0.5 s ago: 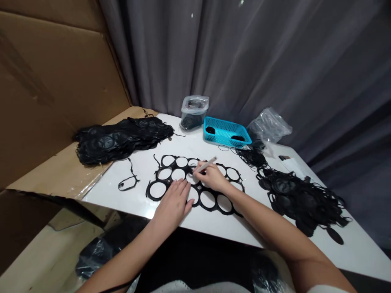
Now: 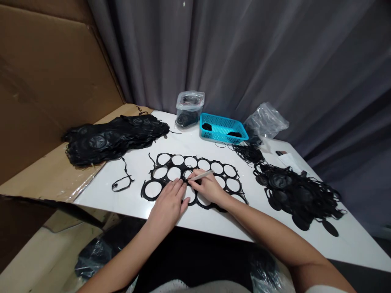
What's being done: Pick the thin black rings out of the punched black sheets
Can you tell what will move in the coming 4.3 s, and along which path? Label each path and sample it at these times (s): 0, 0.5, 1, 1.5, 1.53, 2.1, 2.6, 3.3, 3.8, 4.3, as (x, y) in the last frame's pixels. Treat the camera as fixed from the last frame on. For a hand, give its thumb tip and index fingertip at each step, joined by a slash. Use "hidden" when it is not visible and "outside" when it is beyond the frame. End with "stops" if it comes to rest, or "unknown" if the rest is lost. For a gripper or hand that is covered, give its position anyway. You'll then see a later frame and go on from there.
white pen-shaped pick tool: (201, 175) (218, 145) (218, 171) (216, 175) (216, 175) (210, 189) (244, 161) (232, 177) (225, 180) (275, 163)
bunch of thin black rings: (188, 174) (212, 147) (203, 171) (203, 173) (203, 173) (201, 175) (228, 162) (218, 174) (217, 171) (250, 165)
left hand: (188, 197)/(188, 185) (187, 196)/(187, 186) (202, 197)/(203, 185) (201, 196)/(203, 185) (201, 196)/(203, 185) (200, 195)/(203, 185) (210, 194)/(214, 182) (217, 200)/(217, 184) (216, 199)/(217, 185) (227, 198)/(231, 185)
right hand: (190, 182)/(191, 185) (215, 143)/(214, 145) (203, 178)/(206, 181) (203, 179)/(205, 182) (203, 179)/(205, 182) (204, 179)/(202, 183) (231, 164)/(234, 168) (218, 180)/(221, 183) (223, 175)/(221, 176) (252, 163)/(261, 167)

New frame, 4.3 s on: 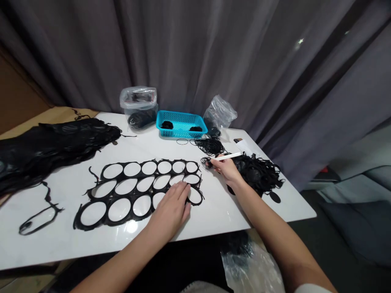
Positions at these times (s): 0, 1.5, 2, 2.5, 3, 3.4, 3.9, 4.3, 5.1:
white pen-shaped pick tool: (227, 156) (201, 200) (192, 223) (237, 165) (218, 173) (186, 201) (177, 224) (195, 162) (160, 213)
bunch of thin black rings: (207, 163) (190, 195) (199, 198) (221, 171) (205, 180) (180, 198) (171, 199) (182, 180) (148, 211)
left hand: (187, 202)/(190, 188) (181, 232)/(181, 214) (179, 231)/(181, 213) (182, 226)/(186, 218) (191, 239)/(199, 224) (164, 242)/(171, 227) (163, 243)/(171, 229) (157, 255)/(167, 236) (139, 250)/(144, 228)
right hand: (208, 160)/(217, 162) (185, 208)/(185, 210) (182, 216)/(176, 212) (219, 165)/(223, 166) (203, 178)/(209, 179) (168, 214)/(172, 217) (171, 215)/(167, 212) (177, 172)/(184, 173) (143, 226)/(145, 231)

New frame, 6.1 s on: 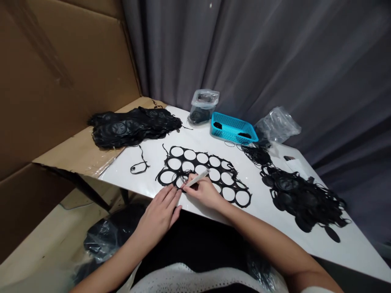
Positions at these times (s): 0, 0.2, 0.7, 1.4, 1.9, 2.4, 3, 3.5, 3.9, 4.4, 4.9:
white pen-shaped pick tool: (197, 178) (197, 180) (193, 193) (187, 165) (181, 177) (206, 139) (241, 160) outside outside (369, 230) (317, 224)
bunch of thin black rings: (188, 177) (186, 179) (185, 182) (174, 169) (169, 176) (196, 142) (226, 189) (296, 171) (321, 209) (283, 199) (291, 196)
left hand: (180, 205)/(182, 192) (180, 205)/(182, 192) (180, 205)/(182, 192) (167, 199)/(170, 187) (166, 201)/(169, 188) (164, 200)/(167, 189) (234, 200)/(240, 144) (280, 167)/(270, 110) (309, 201)/(290, 133) (273, 189)/(275, 145) (240, 152)/(276, 134)
right hand: (184, 187)/(189, 190) (184, 188)/(189, 191) (184, 193)/(183, 197) (173, 174)/(180, 176) (169, 184)/(173, 187) (199, 141)/(198, 144) (239, 200)/(234, 191) (348, 203)/(371, 188) outside/(372, 236) (333, 227)/(309, 209) (290, 207)/(288, 216)

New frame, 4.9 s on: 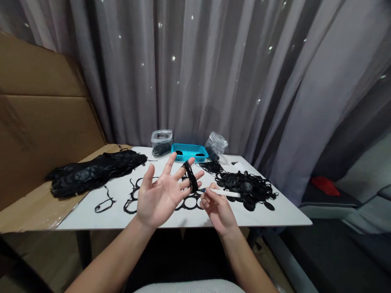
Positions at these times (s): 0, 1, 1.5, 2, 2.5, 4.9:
white pen-shaped pick tool: (223, 193) (197, 191) (195, 155) (194, 138) (194, 146) (204, 161)
bunch of thin black rings: (190, 177) (182, 189) (186, 170) (195, 144) (195, 152) (197, 153)
left hand: (154, 161)/(178, 151) (189, 231)/(195, 212) (175, 186)/(185, 185) (164, 180)/(170, 177) (163, 183)/(169, 180) unknown
right hand: (206, 188)/(214, 196) (182, 198)/(185, 199) (186, 163)/(191, 168) (191, 144)/(197, 143) (193, 149)/(196, 148) (201, 161)/(199, 161)

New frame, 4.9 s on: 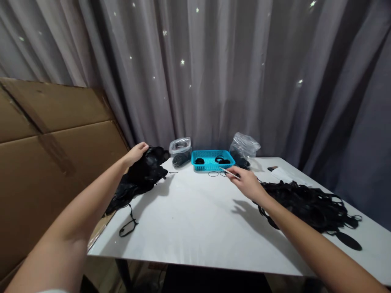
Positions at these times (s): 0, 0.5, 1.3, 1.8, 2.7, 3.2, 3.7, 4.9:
white pen-shaped pick tool: (230, 173) (218, 172) (268, 171) (228, 183) (244, 182) (244, 185) (239, 197) (252, 199)
black punched sheet with filled circles: hidden (191, 194) (209, 187) (200, 217) (193, 213) stops
right hand: (227, 175)/(225, 173) (206, 183)/(209, 178) (256, 169)/(266, 171) (229, 190)/(235, 189) (232, 186)/(236, 189) (233, 190)/(237, 192) (236, 190)/(235, 192) (240, 204)/(243, 208)

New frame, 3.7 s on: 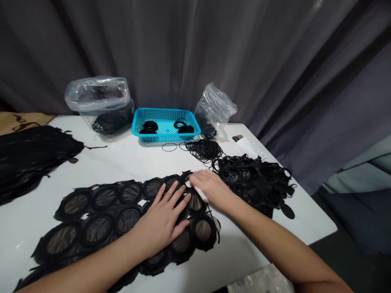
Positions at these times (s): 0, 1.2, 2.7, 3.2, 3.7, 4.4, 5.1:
white pen-shaped pick tool: (199, 191) (216, 199) (231, 233) (220, 237) (208, 241) (205, 250) (196, 204)
left hand: (188, 220)/(192, 197) (188, 240)/(197, 217) unknown
right hand: (194, 181)/(193, 184) (200, 208)/(203, 213) (210, 241)/(213, 247) (221, 220)/(216, 221) (188, 252)/(185, 255) (183, 264)/(181, 268) (178, 215)/(176, 217)

